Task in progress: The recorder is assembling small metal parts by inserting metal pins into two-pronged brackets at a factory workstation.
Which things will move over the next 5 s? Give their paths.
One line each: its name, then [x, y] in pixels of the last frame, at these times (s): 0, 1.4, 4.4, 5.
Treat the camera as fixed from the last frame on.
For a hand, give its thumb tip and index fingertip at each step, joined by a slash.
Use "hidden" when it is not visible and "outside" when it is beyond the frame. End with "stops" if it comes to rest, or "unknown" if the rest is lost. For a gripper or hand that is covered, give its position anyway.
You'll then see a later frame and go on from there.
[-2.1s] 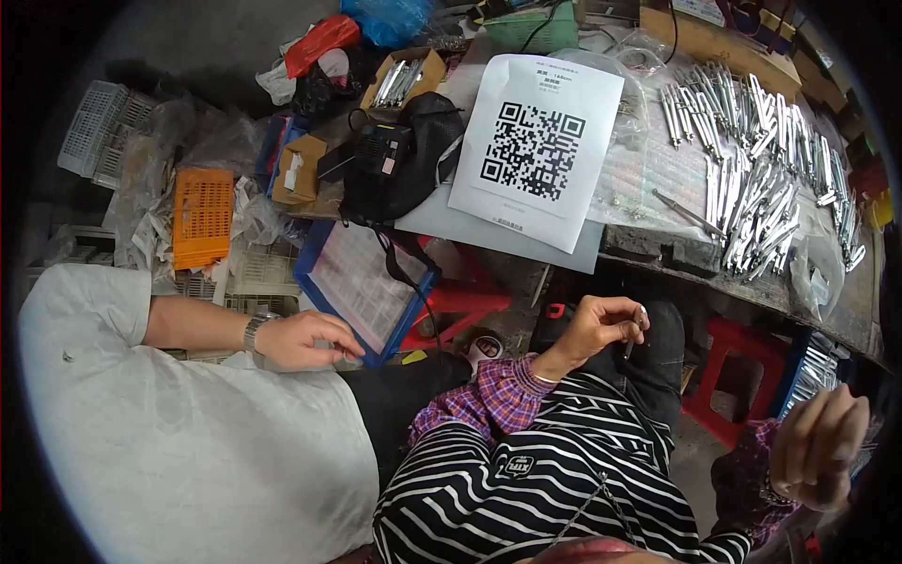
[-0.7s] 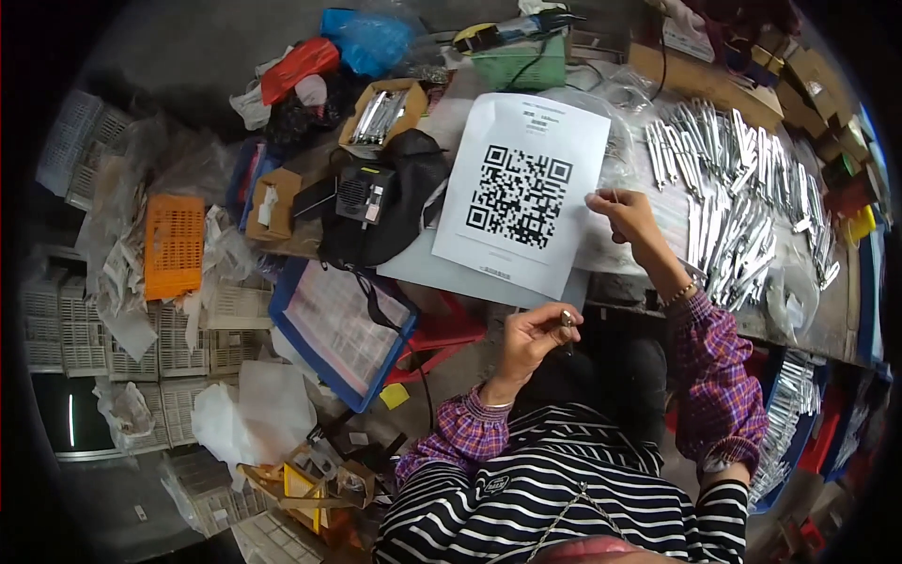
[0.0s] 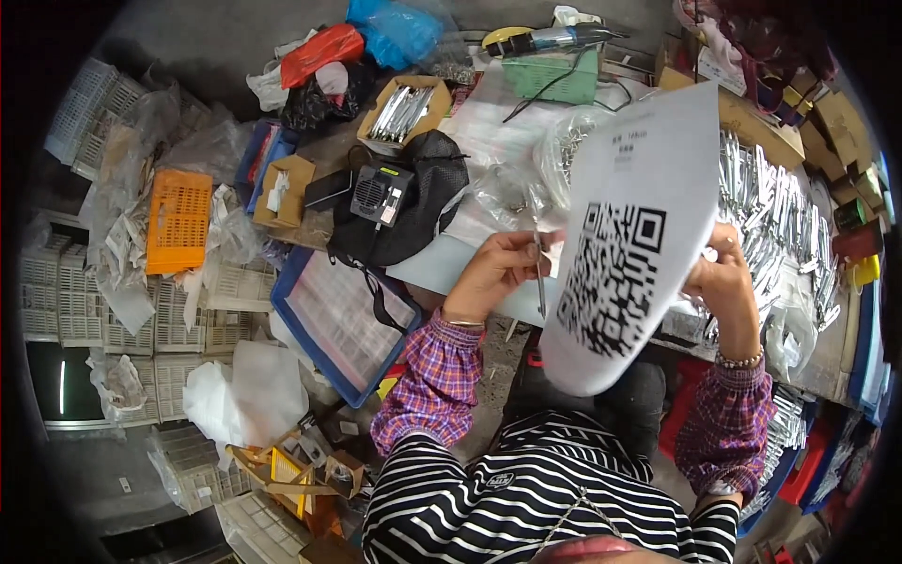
white paper sheet with QR code: [627, 247] [408, 39] hidden [381, 91]
silver metal compass leg: [540, 274] [302, 67] hidden hidden
left hand: [536, 250]/[553, 241] [313, 54]/[318, 46] unknown
right hand: [685, 263]/[676, 259] [672, 304]/[665, 290] unknown

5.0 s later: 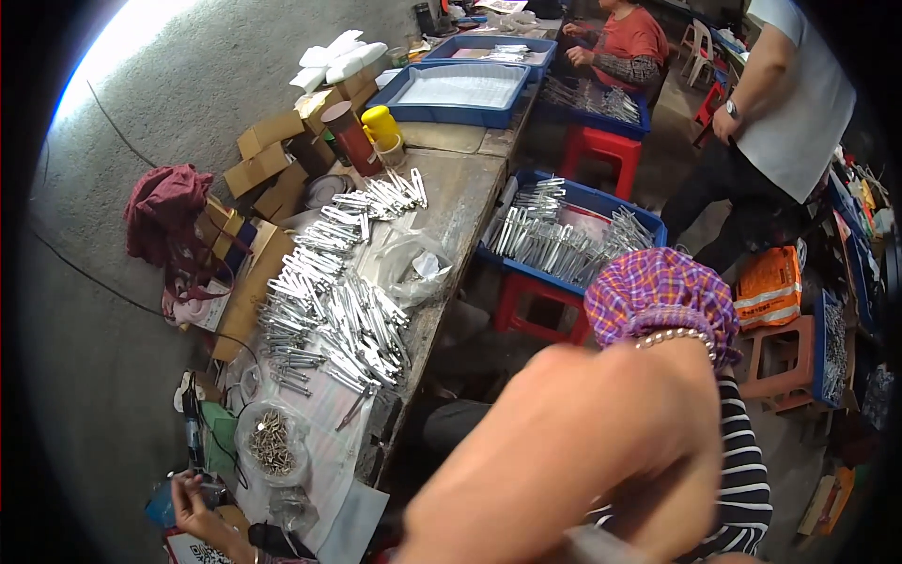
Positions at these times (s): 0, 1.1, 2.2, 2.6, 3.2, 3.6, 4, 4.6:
silver metal compass leg: hidden [424, 442] [437, 449] [431, 448] [437, 454] [435, 459] [438, 459] [444, 460]
threaded metal pin with thumbwheel: hidden hidden [481, 438] [483, 438] [485, 438] [460, 433] [457, 439] [463, 447]
left hand: [188, 477]/[183, 467] [418, 436]/[421, 435] [432, 442]/[433, 441] [435, 446]/[436, 445] [437, 452]/[434, 446] [431, 457]/[431, 451] [436, 458]/[436, 453] [444, 458]/[440, 455]
right hand: outside [804, 501]/[787, 538] [484, 445]/[482, 447] [489, 446]/[480, 448] [486, 444]/[481, 438] [464, 443]/[453, 438] [459, 447]/[448, 443] [470, 453]/[463, 448]

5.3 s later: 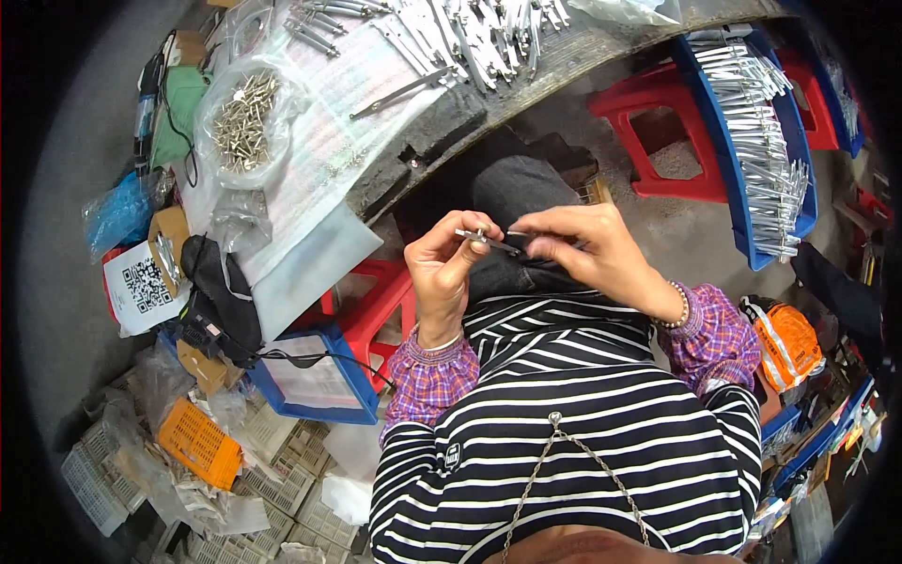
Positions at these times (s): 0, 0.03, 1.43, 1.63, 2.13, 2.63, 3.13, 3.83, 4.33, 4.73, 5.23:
silver metal compass leg: [488, 241] [490, 242] [491, 259] [493, 257] [498, 229] [495, 225] [449, 231] [445, 227] [438, 240] [447, 239] [447, 240]
threaded metal pin with thumbwheel: [523, 234] [522, 237] [500, 250] [499, 251] [501, 235] [494, 233] [466, 240] [461, 236] [467, 242] [481, 247] [480, 247]
silver metal compass leg: [402, 93] [402, 93] [402, 93] [402, 93] [402, 93] [402, 93] [392, 96] [373, 110] [500, 223] [509, 224] [512, 226]
left hand: [489, 239]/[485, 229] [490, 241]/[487, 231] [488, 248]/[488, 237] [491, 250]/[492, 238] [499, 240]/[497, 225] [493, 238]/[487, 220] [448, 240]/[444, 227] [447, 232]/[444, 219] [458, 224]/[458, 223] [464, 229]/[467, 226] [470, 227]/[468, 225]
right hand: [539, 246]/[528, 223] [536, 250]/[524, 225] [526, 272]/[518, 250] [537, 277]/[515, 247] [524, 252]/[517, 242] [512, 238]/[505, 222] [398, 97]/[381, 87] [384, 110]/[359, 100] [492, 217]/[478, 222] [505, 229]/[485, 229] [512, 211]/[483, 213]

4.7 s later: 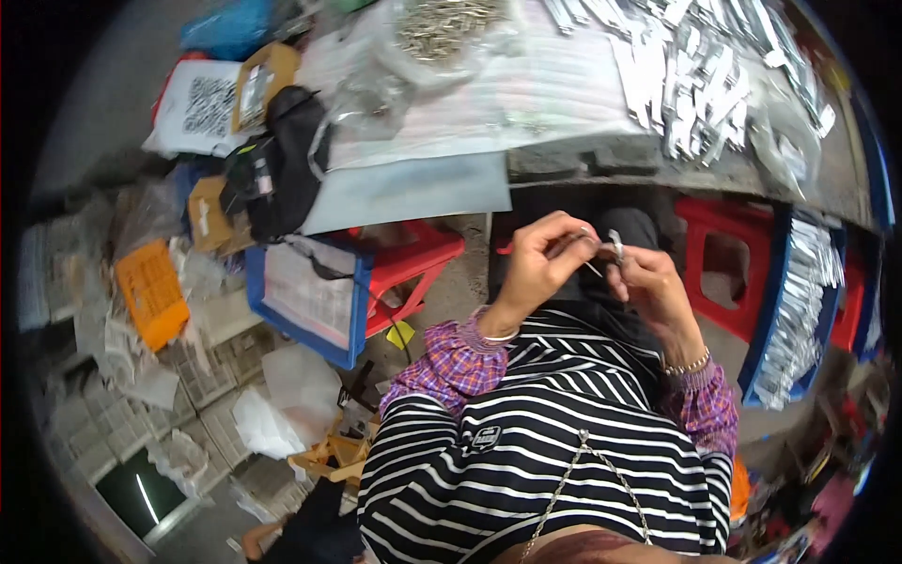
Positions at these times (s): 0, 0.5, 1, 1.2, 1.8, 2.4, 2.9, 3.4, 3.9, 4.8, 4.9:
silver metal compass leg: [567, 243] [573, 244] [580, 246] [580, 246] [586, 245] [584, 249] [595, 238] [599, 246] [601, 235] [615, 248] [615, 248]
threaded metal pin with thumbwheel: [592, 266] [595, 266] [603, 268] [602, 269] [604, 272] [601, 274] [609, 268] [617, 262] [625, 256] [635, 257] [635, 257]
silver metal compass leg: [619, 261] [623, 264] [624, 263] [620, 264] [618, 262] [618, 265] [621, 260] [618, 265] [640, 263] [650, 275] [649, 275]
left hand: [587, 244]/[590, 243] [596, 245]/[596, 243] [604, 249]/[603, 243] [604, 250]/[604, 244] [611, 248]/[614, 246] [607, 252]/[609, 245] [613, 245]/[613, 235] [618, 257]/[617, 242] [620, 244]/[619, 238] [632, 259]/[634, 244] [632, 259]/[634, 244]
right hand: [620, 263]/[597, 253] [634, 253]/[606, 240] [636, 254]/[611, 240] [630, 255]/[610, 242] [625, 255]/[618, 244] [629, 254]/[619, 250] [628, 264]/[612, 245] [622, 269]/[612, 256] [637, 276]/[633, 262] [662, 269]/[644, 256] [662, 269]/[643, 255]

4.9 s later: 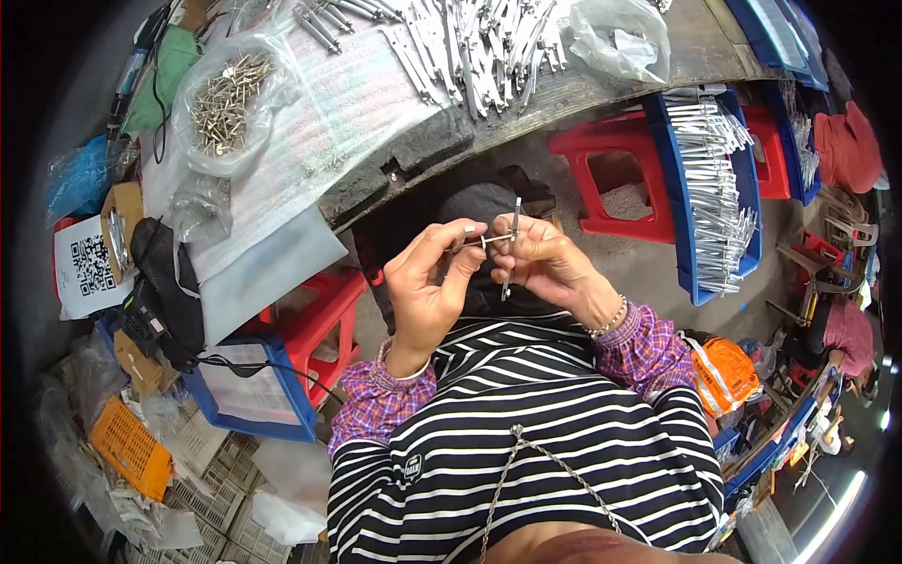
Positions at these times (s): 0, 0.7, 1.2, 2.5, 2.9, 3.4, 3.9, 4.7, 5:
silver metal compass leg: [455, 244] [465, 248] [471, 251] [477, 235] [469, 239] [475, 238] [474, 241] [464, 241] [472, 250]
threaded metal pin with thumbwheel: [483, 241] [485, 249] [492, 247] [491, 238] [484, 231] [485, 230] [485, 236] [477, 240] [484, 263]
silver metal compass leg: [512, 248] [508, 246] [500, 247] [507, 244] [499, 241] [498, 237] [496, 240] [485, 240] [503, 234]
right hand: [518, 239]/[497, 232] [508, 241]/[501, 233] [501, 246]/[502, 233] [496, 248]/[491, 226] [491, 242]/[486, 218] [496, 241]/[492, 224] [492, 246]/[493, 230] [494, 244]/[492, 227] [506, 199]/[518, 148]

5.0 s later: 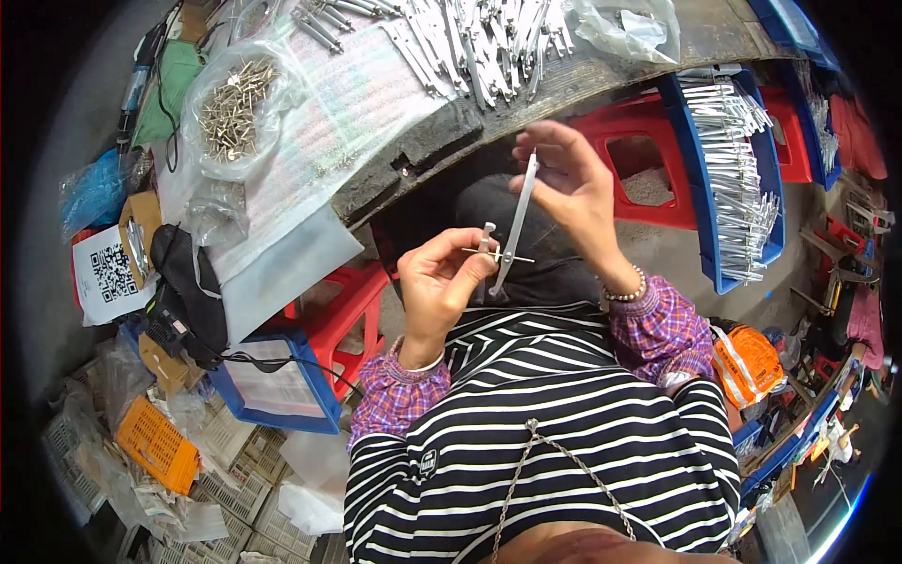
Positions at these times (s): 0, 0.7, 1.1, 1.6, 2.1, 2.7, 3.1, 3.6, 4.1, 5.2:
silver metal compass leg: [485, 243] [485, 231] [495, 239] [459, 233] [443, 227] [461, 231] [464, 230] [456, 220] stops
threaded metal pin with thumbwheel: [498, 255] [493, 230] [503, 239] [462, 237] [457, 228] [472, 222] stops
silver metal compass leg: [516, 226] [501, 227] [524, 238] [485, 227] [472, 231] [483, 227] stops
left hand: [489, 256]/[489, 240] [475, 238]/[472, 223] [490, 250]/[485, 237] [448, 239]/[446, 229] [452, 233]/[442, 217] [465, 228]/[454, 210] [467, 228]/[458, 214] [459, 224]/[449, 210] [472, 225]/[469, 225] [472, 228]/[468, 218]
right hand: [517, 190]/[526, 137] [499, 261]/[486, 220] [510, 226]/[500, 201] [480, 208]/[480, 128] [473, 255]/[467, 228] [481, 239]/[474, 214] [483, 240]/[476, 218] [477, 252]/[469, 240] [482, 258]/[478, 253] [479, 260]/[472, 252]

